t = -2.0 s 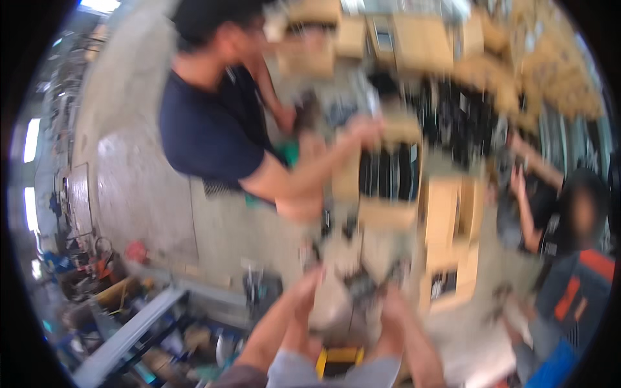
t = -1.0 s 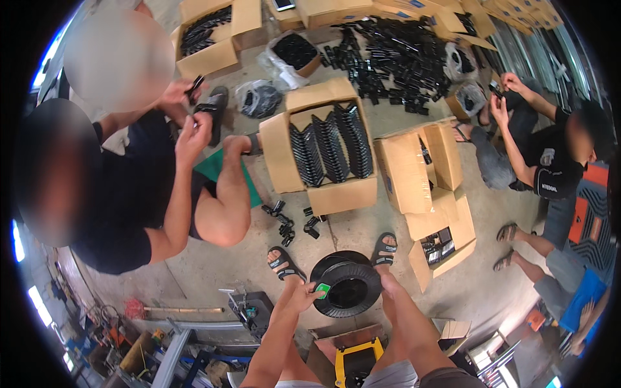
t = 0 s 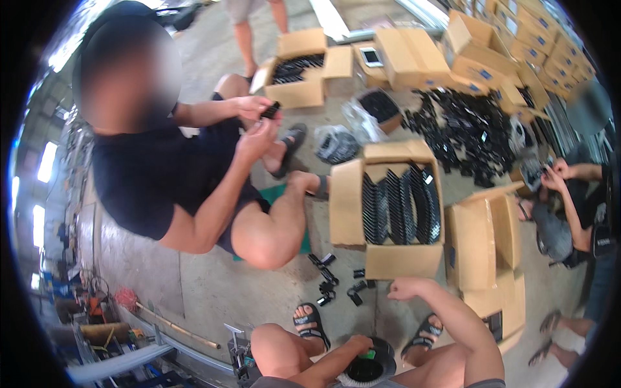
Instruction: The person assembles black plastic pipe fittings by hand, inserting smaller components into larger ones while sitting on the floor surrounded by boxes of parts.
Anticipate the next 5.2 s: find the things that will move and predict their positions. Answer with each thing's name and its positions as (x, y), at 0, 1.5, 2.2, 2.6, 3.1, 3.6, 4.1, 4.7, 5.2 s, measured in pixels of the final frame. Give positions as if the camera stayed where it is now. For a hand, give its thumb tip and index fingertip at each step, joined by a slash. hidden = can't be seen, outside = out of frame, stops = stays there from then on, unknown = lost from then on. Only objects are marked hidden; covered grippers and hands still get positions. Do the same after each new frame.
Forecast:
cardboard box full of stacked fitting halves: (398, 207) (398, 207) (398, 207) (398, 207) (398, 205) (400, 201) (415, 201) (427, 210) (425, 216)
left hand: (367, 354)/(369, 350) (344, 280)/(339, 279) (323, 298)/(322, 292) (365, 291)/(373, 277) (355, 277)/(361, 268) (348, 264)/(338, 252) (403, 235)/(376, 221) (393, 235)/(386, 205) (391, 240)/(385, 212)
right hand: (390, 297)/(397, 298) (428, 262)/(437, 259) (418, 266)/(420, 263) (422, 272)/(424, 264) (406, 248)/(409, 241) (414, 244)/(415, 241) (442, 245)/(445, 242) (420, 256)/(428, 254) (383, 125)/(383, 124)

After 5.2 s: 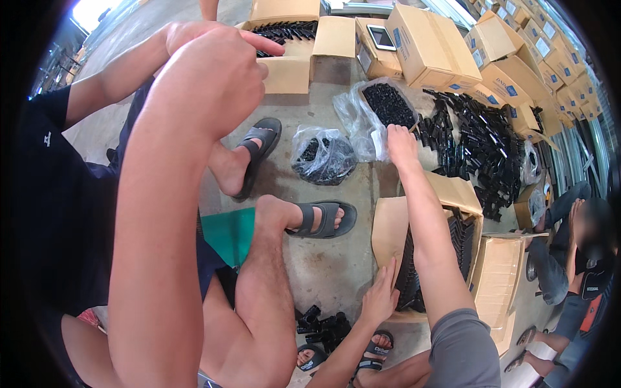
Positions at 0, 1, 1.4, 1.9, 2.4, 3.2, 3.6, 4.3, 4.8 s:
small plastic-lined box of black bolts: (387, 109) (387, 141) (388, 140) (389, 145) stops
handful of black bolts: hidden hidden hidden hidden (392, 149) (407, 224) (381, 348) outside outside
left hand: (395, 292)/(390, 260) (391, 292)/(387, 260) (391, 293)/(389, 261) (394, 292)/(391, 261) (394, 289)/(392, 257) (392, 290)/(384, 264) (329, 373)/(331, 358) (329, 314)/(329, 298) outside/(366, 385)
right hand: (393, 135)/(392, 133) (371, 147)/(394, 132) (376, 141)/(397, 136) (382, 139)/(398, 138) (384, 136)/(395, 139) (407, 189)/(404, 203) (374, 328)/(374, 335) (426, 364)/(426, 370) (404, 377)/(402, 378)

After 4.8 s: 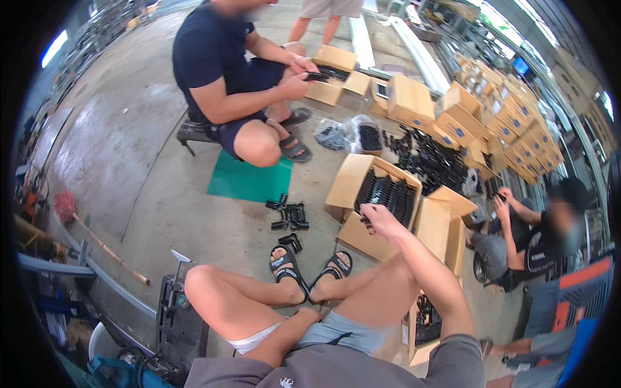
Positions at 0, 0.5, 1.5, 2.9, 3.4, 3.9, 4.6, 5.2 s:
black plastic spool: (314, 317) (317, 319) (303, 299) stops
handful of black bolts: (367, 221) (343, 209) (320, 220) (326, 225) stops
left hand: (325, 312)/(323, 308) (290, 322)/(288, 318) (304, 258)/(315, 247) (303, 202)/(316, 199) (302, 193)/(315, 191) (301, 193)/(315, 192) (301, 199)/(314, 196) (298, 203)/(313, 197)
right hand: (365, 207)/(363, 218) (340, 198)/(344, 211) (318, 226)/(320, 219) (325, 143)/(331, 136) (330, 142)/(334, 141) (342, 125)/(343, 127) (355, 133)/(353, 135) (353, 142)/(351, 145)

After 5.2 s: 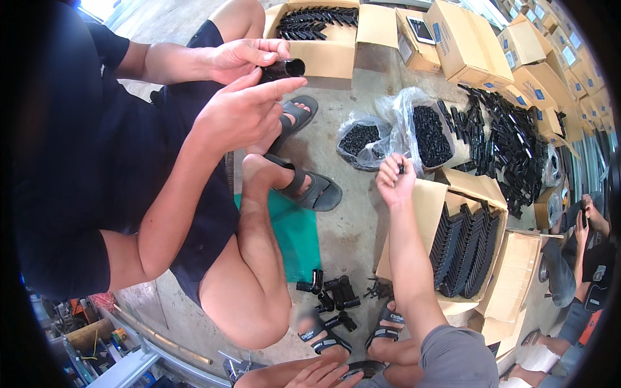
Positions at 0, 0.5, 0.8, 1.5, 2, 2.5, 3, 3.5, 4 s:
handful of black nuts: (399, 169) (362, 221) (356, 266) (363, 266) (362, 259) (366, 260) (368, 268) (369, 278) (369, 278)
left hand: outside/(359, 373) outside/(347, 386) outside outside outside outside outside outside/(315, 377) (317, 373)/(317, 352)
right hand: (403, 155)/(402, 164) (360, 203)/(356, 210) (349, 249)/(351, 259) (353, 251)/(357, 254) (352, 253)/(358, 250) (358, 256)/(360, 253) (384, 258)/(387, 248) (451, 245)/(460, 238) (435, 205)/(444, 203)

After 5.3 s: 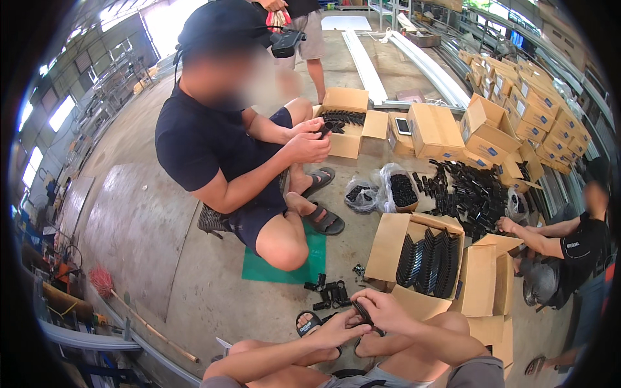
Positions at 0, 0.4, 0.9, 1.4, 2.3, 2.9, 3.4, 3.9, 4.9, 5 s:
black pipe fitting half: (360, 314) (342, 304) (334, 292) (336, 297) (317, 289) (317, 301) (319, 271) (314, 262) stops
black pipe fitting half: (367, 313) (349, 302) (362, 294) (361, 300) (391, 264) (428, 221) (417, 231) (425, 238) (431, 214) (433, 214)
left hand: (368, 326)/(372, 312) (351, 319)/(354, 312) (344, 308)/(347, 295) (348, 309)/(349, 300) (332, 297)/(332, 292) (330, 313)/(329, 307) (324, 278)/(321, 280) (325, 258)/(319, 266) (326, 262)/(316, 261) (328, 261)/(321, 260)
right hand: (361, 298)/(354, 296) (353, 299)/(353, 289) (367, 289)/(357, 284) (359, 294)/(350, 291) (392, 263)/(391, 256) (431, 227)/(427, 219) (421, 233)/(418, 228) (421, 241)/(423, 246) (425, 218)/(435, 212) (427, 218)/(437, 213)

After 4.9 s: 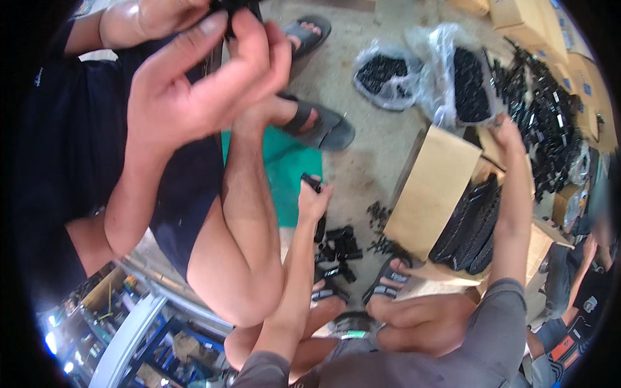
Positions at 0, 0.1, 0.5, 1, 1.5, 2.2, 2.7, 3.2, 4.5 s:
black pipe fitting half: (311, 183) (315, 182) (294, 211) (298, 214) (305, 181) (312, 187) (310, 188) (314, 188) (343, 324)
cardboard box partly filled with fitting halves: outside outside outside outside outside outside outside outside (589, 164)
black pipe fitting half: hidden hidden hidden hidden hidden hidden hidden outside (393, 335)
left hand: (330, 186)/(316, 180) (333, 185)/(322, 179) (317, 216)/(301, 212) (310, 211)/(310, 206) (324, 178)/(310, 179) (333, 186)/(319, 187) (332, 187)/(319, 189) (335, 184)/(320, 185) (361, 345)/(370, 316)
right hand: (485, 127)/(499, 121) (487, 128)/(501, 124) (484, 129)/(498, 127) (498, 119)/(501, 120) (443, 26)/(447, 16) outside outside outside (388, 335)/(378, 322)

